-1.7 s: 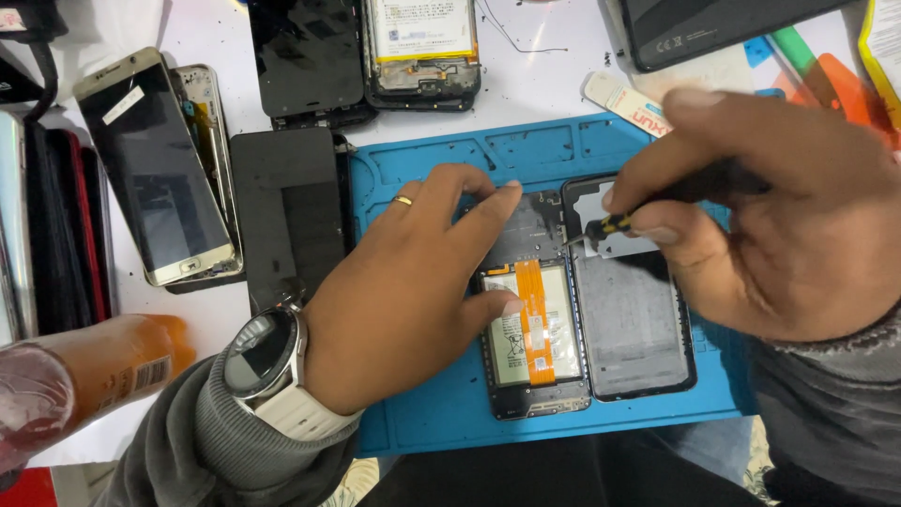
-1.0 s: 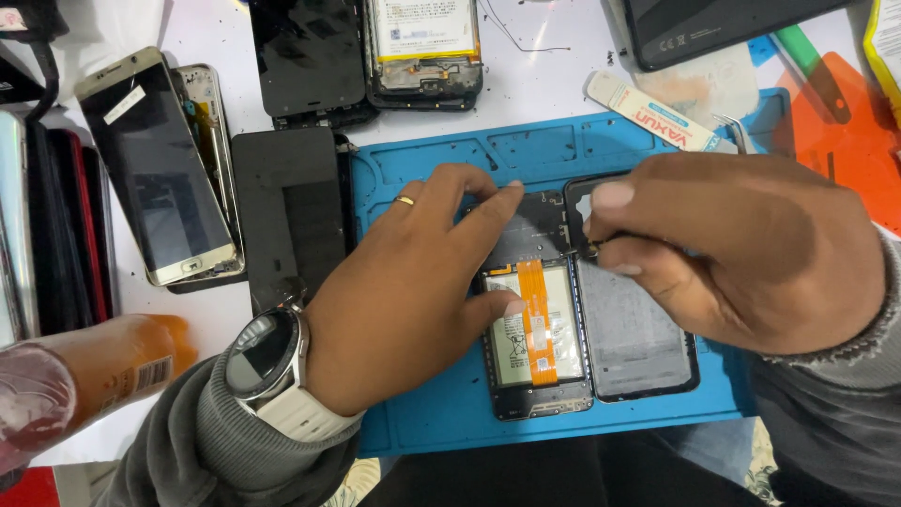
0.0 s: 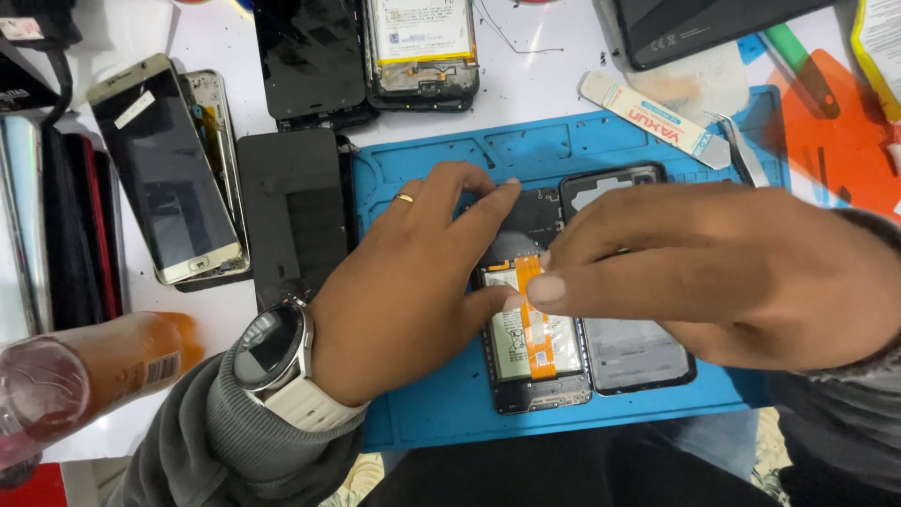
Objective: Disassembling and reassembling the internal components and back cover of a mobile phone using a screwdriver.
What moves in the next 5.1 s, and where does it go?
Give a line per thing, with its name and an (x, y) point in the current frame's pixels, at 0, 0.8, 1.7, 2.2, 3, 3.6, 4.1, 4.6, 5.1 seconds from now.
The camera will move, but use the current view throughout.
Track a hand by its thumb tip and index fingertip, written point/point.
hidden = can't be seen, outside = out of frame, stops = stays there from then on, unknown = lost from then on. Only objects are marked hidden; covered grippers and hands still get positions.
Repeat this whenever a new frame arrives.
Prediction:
black and yellow screwdriver: hidden hidden hidden (606, 234) (556, 253) (541, 247) (556, 232) (661, 140) (638, 203)
right hand: (655, 288)/(540, 291) (598, 280)/(562, 246) (619, 253)/(580, 204) (632, 249)/(588, 158) (574, 264)/(571, 236) (570, 264)/(580, 232) (575, 249)/(589, 226) (630, 153)/(656, 145) (602, 233)/(613, 127)

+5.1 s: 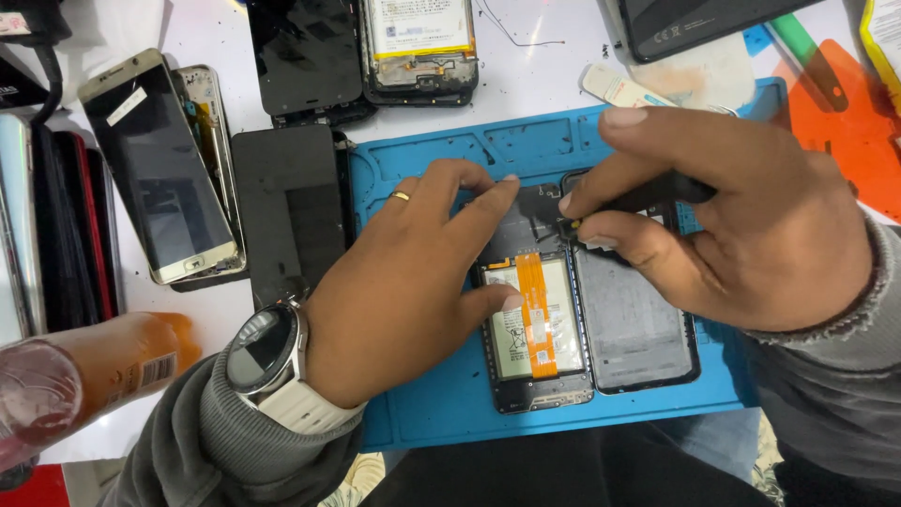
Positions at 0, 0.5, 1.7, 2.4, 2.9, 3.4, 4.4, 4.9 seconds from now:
black and yellow screwdriver: (641, 200) hidden hidden hidden (607, 212) (547, 245) (600, 209) (663, 157)
left hand: (503, 297)/(510, 183) (504, 298)/(512, 184) (505, 298)/(512, 185) (503, 297)/(511, 185) (505, 299)/(513, 183) (506, 300)/(510, 183) (511, 306)/(478, 156) (514, 306)/(481, 155)
right hand: (604, 230)/(615, 122) (584, 234)/(543, 225) (577, 244)/(549, 224) (573, 282)/(549, 219) (618, 231)/(619, 136) (567, 255)/(548, 224) (613, 236)/(608, 210) (621, 178)/(641, 172)

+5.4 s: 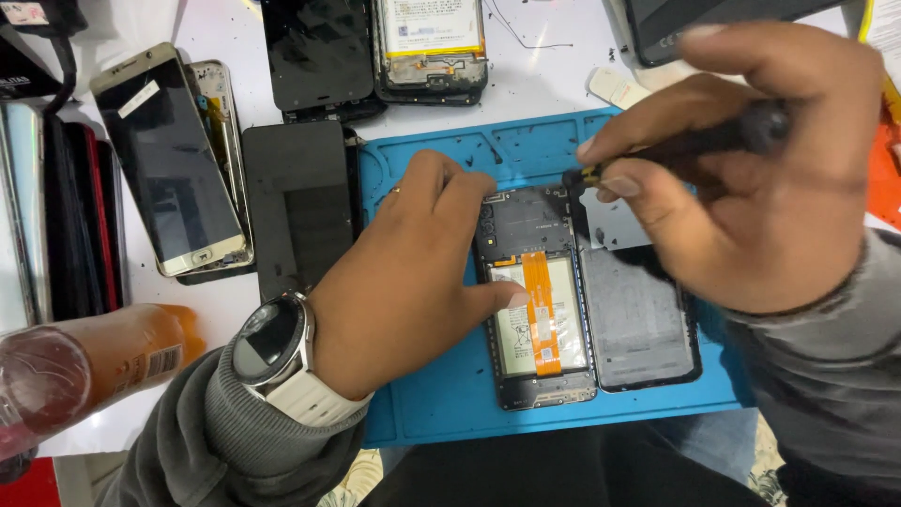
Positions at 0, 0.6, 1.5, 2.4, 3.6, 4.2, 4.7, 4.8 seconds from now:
black and yellow screwdriver: (669, 152) (622, 170) hidden hidden hidden (594, 189) (575, 194) (574, 189)
left hand: (514, 302)/(489, 200) (516, 306)/(488, 204) (510, 301)/(488, 195) (520, 304)/(519, 150) (520, 285)/(492, 199) (505, 247)/(472, 207) (474, 186)/(496, 179) (483, 193)/(494, 187)
right hand: (618, 153)/(699, 47) (583, 184)/(624, 89) (522, 187)/(484, 145) (496, 215)/(482, 130) (524, 214)/(519, 176) (594, 202)/(611, 122) (564, 213)/(591, 125) (553, 196)/(584, 139)

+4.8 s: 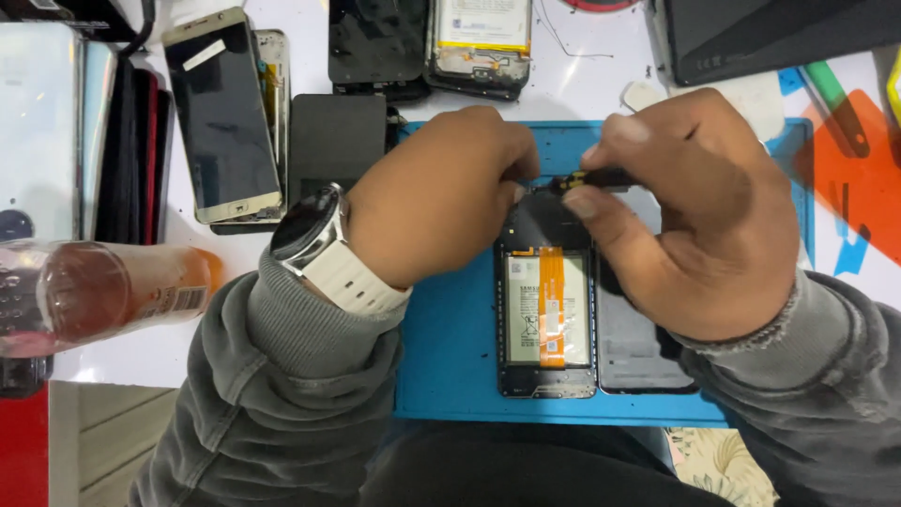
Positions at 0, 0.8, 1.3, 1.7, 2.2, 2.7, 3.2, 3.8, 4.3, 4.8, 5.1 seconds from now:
black and yellow screwdriver: (602, 179) (729, 91) (706, 104) (634, 177) (689, 160) (687, 148) (593, 143) (640, 183) (590, 228) (608, 212) (618, 203)
opened phone with orange ribbon cable: (546, 292) (546, 292) (546, 292) (546, 292) (546, 292) (546, 292) (546, 292) (544, 289) (537, 303) (505, 282) (525, 259)
black phone back cover with gray lining: (636, 313) (636, 313) (636, 313) (636, 313) (636, 313) (636, 313) (636, 313) (636, 313) (636, 316) (638, 350) (658, 298)
left hand: (511, 184)/(522, 181) (529, 172)/(507, 195) (513, 175)/(513, 189) (564, 153)/(551, 171) (568, 158)/(603, 193) (505, 146)/(487, 169) (512, 260)/(448, 235) (507, 274)/(468, 247) (508, 243)/(499, 208) (514, 219)/(473, 202) (510, 327)/(506, 211)
right hand: (580, 187)/(620, 128) (718, 88)/(707, 79) (695, 105)/(680, 89) (569, 205)/(592, 140) (606, 177)/(639, 148) (663, 162)/(689, 145) (579, 147)/(585, 144) (642, 195)/(658, 196) (602, 329)/(543, 192) (544, 328)/(553, 195) (593, 264)/(624, 159)

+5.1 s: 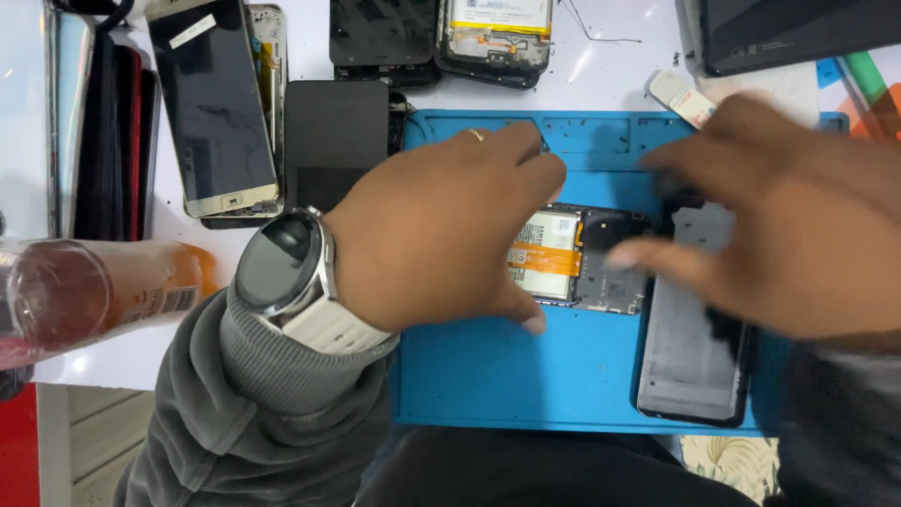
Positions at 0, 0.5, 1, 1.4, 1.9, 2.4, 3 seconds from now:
black and yellow screwdriver: (642, 200) (659, 184) (842, 153) (783, 161) (738, 188) (732, 199) (724, 186)
black phone back cover with gray lining: (697, 307) (694, 287) stops
left hand: (527, 331)/(526, 208) (503, 335)/(510, 228) (504, 331)/(506, 227) (514, 345)/(509, 228) stops
right hand: (615, 265)/(652, 153) (671, 203)/(671, 178) (848, 99)/(819, 109) (741, 180)/(782, 54) (698, 235)/(700, 140) (693, 251)/(686, 137) (699, 209)/(682, 164)

